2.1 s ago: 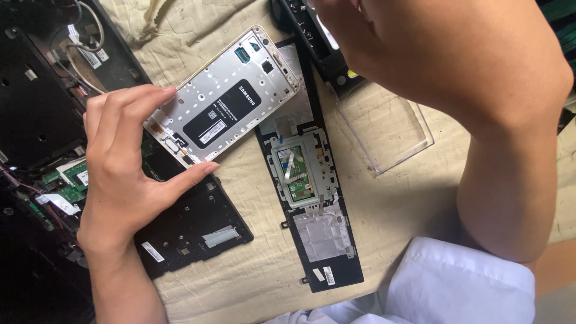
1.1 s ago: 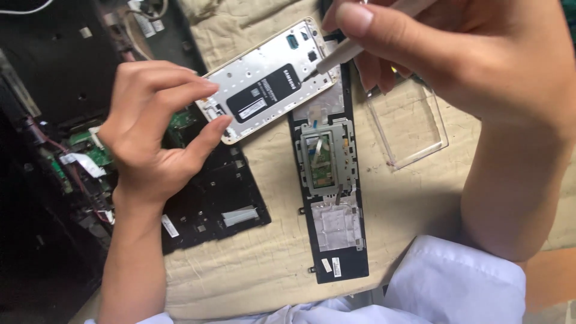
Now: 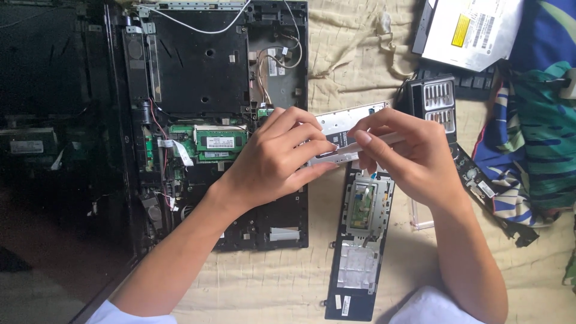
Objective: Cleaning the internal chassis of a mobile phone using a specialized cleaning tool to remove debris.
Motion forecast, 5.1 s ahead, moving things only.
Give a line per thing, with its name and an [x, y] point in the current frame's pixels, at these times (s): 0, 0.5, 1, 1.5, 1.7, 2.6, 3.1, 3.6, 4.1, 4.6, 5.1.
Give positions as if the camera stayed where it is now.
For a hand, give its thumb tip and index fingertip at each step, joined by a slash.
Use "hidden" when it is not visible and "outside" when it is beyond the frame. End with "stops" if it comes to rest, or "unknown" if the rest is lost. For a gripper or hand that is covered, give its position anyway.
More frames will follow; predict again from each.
left hand: [331, 165]/[330, 147] [326, 150]/[324, 147] [330, 148]/[316, 149] [328, 149]/[322, 147] [328, 148]/[327, 145] [319, 143]/[328, 138] [326, 145]/[324, 142] [327, 143]/[326, 141] [326, 147]/[326, 142] stops
right hand: [358, 139]/[354, 138] [353, 134]/[350, 134] [360, 132]/[355, 132] [356, 134]/[353, 133] [355, 134]/[352, 133] [359, 130]/[355, 129] [361, 131]/[360, 125] [359, 143]/[359, 134] [357, 144]/[353, 134] stops

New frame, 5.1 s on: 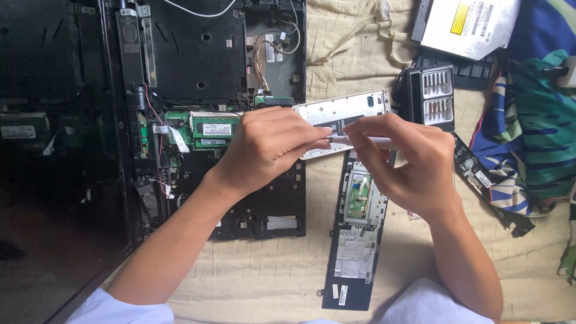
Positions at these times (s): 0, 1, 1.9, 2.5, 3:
white pen-shaped precision tool: [372, 140] [396, 127] [379, 126] [378, 124] [373, 121]
left hand: [322, 142]/[328, 134] [314, 118]/[321, 113] [325, 137]/[326, 136] [324, 138]/[328, 134] [320, 133]/[327, 126]
right hand: [356, 138]/[354, 129] [380, 120]/[380, 118] [366, 120]/[364, 118] [365, 118]/[362, 117] [357, 115]/[356, 115]

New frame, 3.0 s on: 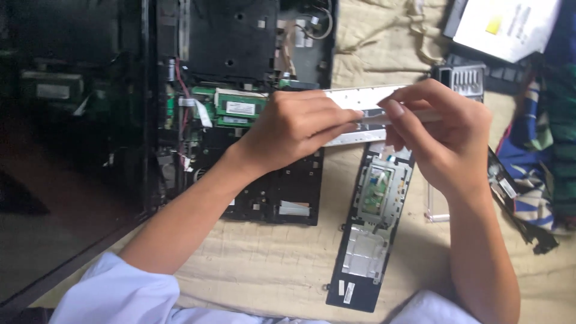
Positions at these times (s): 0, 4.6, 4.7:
white pen-shaped precision tool: [405, 117] hidden [567, 152]
left hand: [348, 124]/[357, 117] [368, 120]/[358, 128] [366, 115]/[359, 120]

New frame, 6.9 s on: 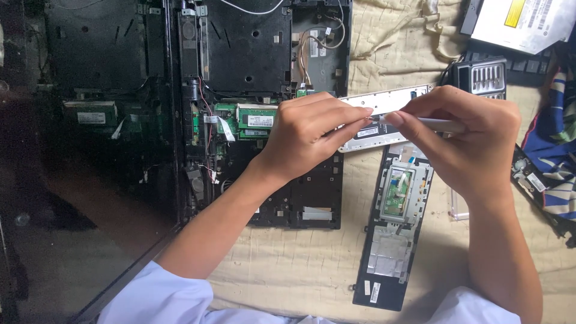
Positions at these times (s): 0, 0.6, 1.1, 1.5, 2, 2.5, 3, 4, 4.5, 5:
white pen-shaped precision tool: [425, 123] [425, 123] [427, 124] [425, 125] [424, 125] [424, 124] [425, 124] [428, 145] [416, 143] [406, 144]
right hand: [389, 119]/[408, 116] [393, 116]/[408, 118] [393, 118]/[411, 119] [392, 117]/[409, 119] [389, 118]/[406, 118] [391, 117]/[407, 119] [391, 115]/[408, 118] [400, 155]/[410, 143] [404, 152]/[404, 144] [397, 150]/[399, 143]

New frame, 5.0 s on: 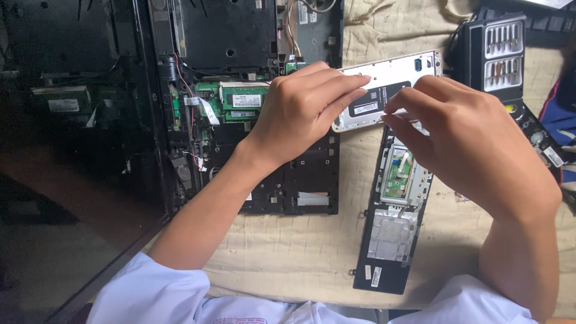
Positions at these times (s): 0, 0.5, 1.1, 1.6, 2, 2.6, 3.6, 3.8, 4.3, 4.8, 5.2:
white pen-shaped precision tool: [406, 115] [405, 116] [405, 116] [406, 111] [406, 114] [403, 114] [441, 102] [445, 98] [437, 107] [435, 108] [443, 108]
left hand: [359, 90]/[366, 81] [360, 90]/[366, 81] [359, 91]/[365, 83] [364, 108]/[368, 105] [364, 118]/[369, 111] [366, 117]/[366, 112] [365, 113]/[373, 108] [364, 113]/[367, 107] stops
right hand: [396, 122]/[399, 113] [393, 123]/[398, 113] [395, 124]/[398, 111] [403, 119]/[407, 113] [395, 120]/[400, 115] [393, 117]/[398, 114] [414, 109]/[420, 100] [419, 100]/[425, 93] [410, 107]/[419, 100] [409, 108]/[418, 101] [415, 108]/[423, 101]

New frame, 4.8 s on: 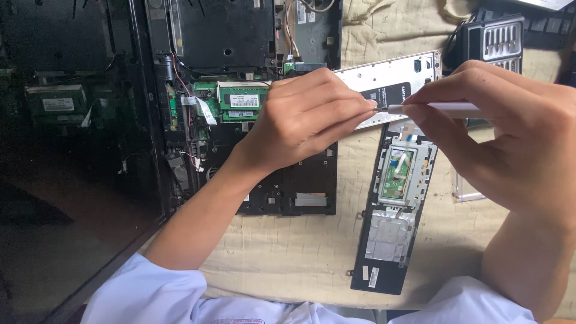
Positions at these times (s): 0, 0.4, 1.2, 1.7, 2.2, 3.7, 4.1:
white pen-shaped precision tool: [439, 109] [447, 109] [447, 111] [444, 112] [444, 113] [454, 112] [455, 112]

